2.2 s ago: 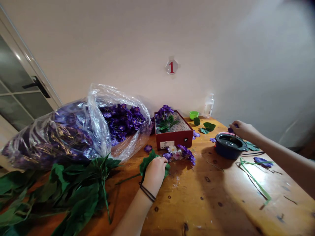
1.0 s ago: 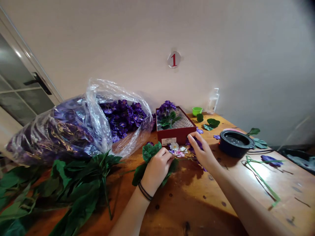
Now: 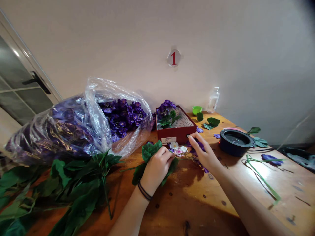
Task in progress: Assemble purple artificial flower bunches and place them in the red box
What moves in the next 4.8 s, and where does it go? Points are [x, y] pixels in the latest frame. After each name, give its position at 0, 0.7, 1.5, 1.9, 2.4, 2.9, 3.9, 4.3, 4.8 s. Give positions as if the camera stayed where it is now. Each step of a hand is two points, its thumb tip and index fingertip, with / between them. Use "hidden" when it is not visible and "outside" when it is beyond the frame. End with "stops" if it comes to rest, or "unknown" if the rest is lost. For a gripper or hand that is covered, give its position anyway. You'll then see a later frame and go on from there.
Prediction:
purple flower sprig: [198, 146] [193, 147] [193, 149] [193, 151] [192, 153] [191, 153] [190, 155] stops
left hand: [172, 157]/[175, 158] [172, 156]/[173, 160] [170, 154]/[172, 155] [170, 156]/[172, 157] [170, 156]/[172, 157] [171, 156]/[174, 158] [150, 129]/[150, 139] [127, 130]/[126, 133] [122, 137]/[120, 138]
right hand: [189, 138]/[189, 143] [186, 142]/[187, 144] [185, 152]/[187, 145] [185, 153]/[189, 149] [181, 153]/[189, 150] [180, 152]/[189, 149] [216, 129]/[214, 131] [201, 136]/[199, 138] [196, 139]/[195, 141]

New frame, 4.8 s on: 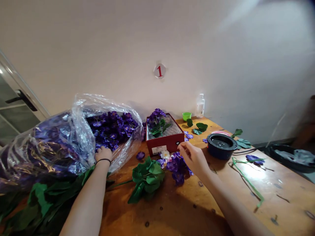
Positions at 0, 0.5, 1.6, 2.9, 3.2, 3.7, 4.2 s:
purple flower sprig: hidden hidden [189, 146] [175, 165] [161, 161] [177, 171] [176, 161]
left hand: [112, 150]/[111, 151] [120, 149]/[117, 149] [183, 184]/[182, 187] [166, 170]/[168, 167] unknown
right hand: [180, 147]/[180, 150] [177, 151]/[176, 153] [184, 144]/[181, 147] [175, 157]/[169, 149] [177, 170]/[166, 153] [177, 169]/[176, 161] [170, 171]/[169, 157]

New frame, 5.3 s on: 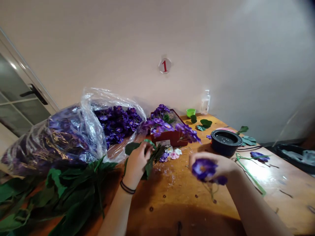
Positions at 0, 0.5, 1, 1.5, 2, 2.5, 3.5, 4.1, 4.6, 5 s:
leafy artificial flower bunch: [152, 148] [149, 148] [154, 145] [161, 144] [159, 157] [158, 155] [158, 159] [157, 157] [153, 155] [153, 155]
purple flower sprig: [206, 170] [168, 160] [171, 160] [169, 165] [160, 178] [201, 167] [219, 129] [224, 125] [244, 101] [220, 117]
right hand: [197, 174]/[188, 165] [159, 163]/[160, 151] [165, 158]/[165, 155] [168, 165]/[161, 158] [163, 177]/[159, 175] [191, 164]/[187, 159] [215, 128]/[218, 131] [219, 126]/[223, 130] [240, 96]/[239, 106] unknown

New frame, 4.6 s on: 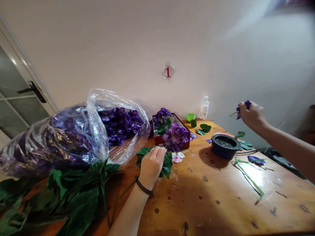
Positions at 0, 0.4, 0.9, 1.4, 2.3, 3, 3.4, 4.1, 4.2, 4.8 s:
purple flower sprig: [243, 109] [223, 122] [192, 142] [192, 143] [192, 144] [191, 143] [187, 143] [184, 147] stops
left hand: [165, 151]/[165, 152] [167, 154]/[167, 154] [169, 156]/[168, 156] [172, 158]/[171, 159] [172, 158]/[171, 158] [172, 159]/[171, 159] [169, 155]/[168, 155] stops

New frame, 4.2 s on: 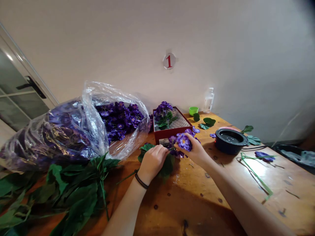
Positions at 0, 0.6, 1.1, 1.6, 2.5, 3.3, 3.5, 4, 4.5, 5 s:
leafy artificial flower bunch: [163, 156] [163, 156] [162, 154] [162, 157] [164, 168] stops
purple flower sprig: [184, 142] [185, 142] [185, 145] [176, 141] hidden hidden hidden hidden hidden hidden
purple flower sprig: hidden hidden hidden hidden hidden [172, 127] [186, 139] [190, 141] [187, 143] [187, 135]
purple flower sprig: hidden hidden hidden hidden hidden [158, 126] [171, 134] [174, 141] [177, 149] [168, 135]
left hand: [168, 151]/[166, 154] [166, 151]/[166, 153] [164, 152]/[164, 156] [161, 153]/[162, 155] [128, 138]/[119, 136] [173, 137]/[176, 133] [188, 150]/[192, 145] [182, 153]/[176, 130] [175, 152]/[175, 147] [177, 145]/[177, 155]
right hand: [176, 147]/[178, 139] [179, 146]/[178, 139] [177, 148]/[178, 143] [179, 144]/[178, 133] [194, 131]/[189, 135] [180, 144]/[185, 122] [180, 147]/[181, 128] [194, 132]/[187, 132] [184, 141]/[182, 144] [182, 142]/[176, 145]

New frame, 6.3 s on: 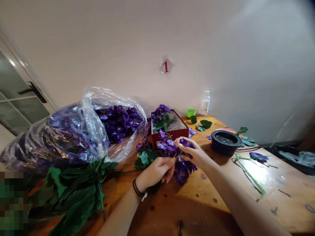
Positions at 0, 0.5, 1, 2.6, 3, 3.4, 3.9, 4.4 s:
leafy artificial flower bunch: [156, 165] [157, 168] [159, 167] hidden [162, 169] [162, 166] stops
purple flower sprig: [186, 144] [188, 141] [230, 123] [226, 129] [225, 127] [237, 120] [189, 140] [186, 145]
left hand: [177, 159]/[172, 178] [152, 168]/[152, 167] [157, 165]/[156, 167] unknown
right hand: [178, 146]/[177, 147] [185, 132]/[184, 142] [220, 117]/[223, 126] [219, 125]/[223, 131] [219, 127]/[224, 130] [237, 112]/[241, 117] [184, 132]/[184, 137] [180, 141]/[181, 145]

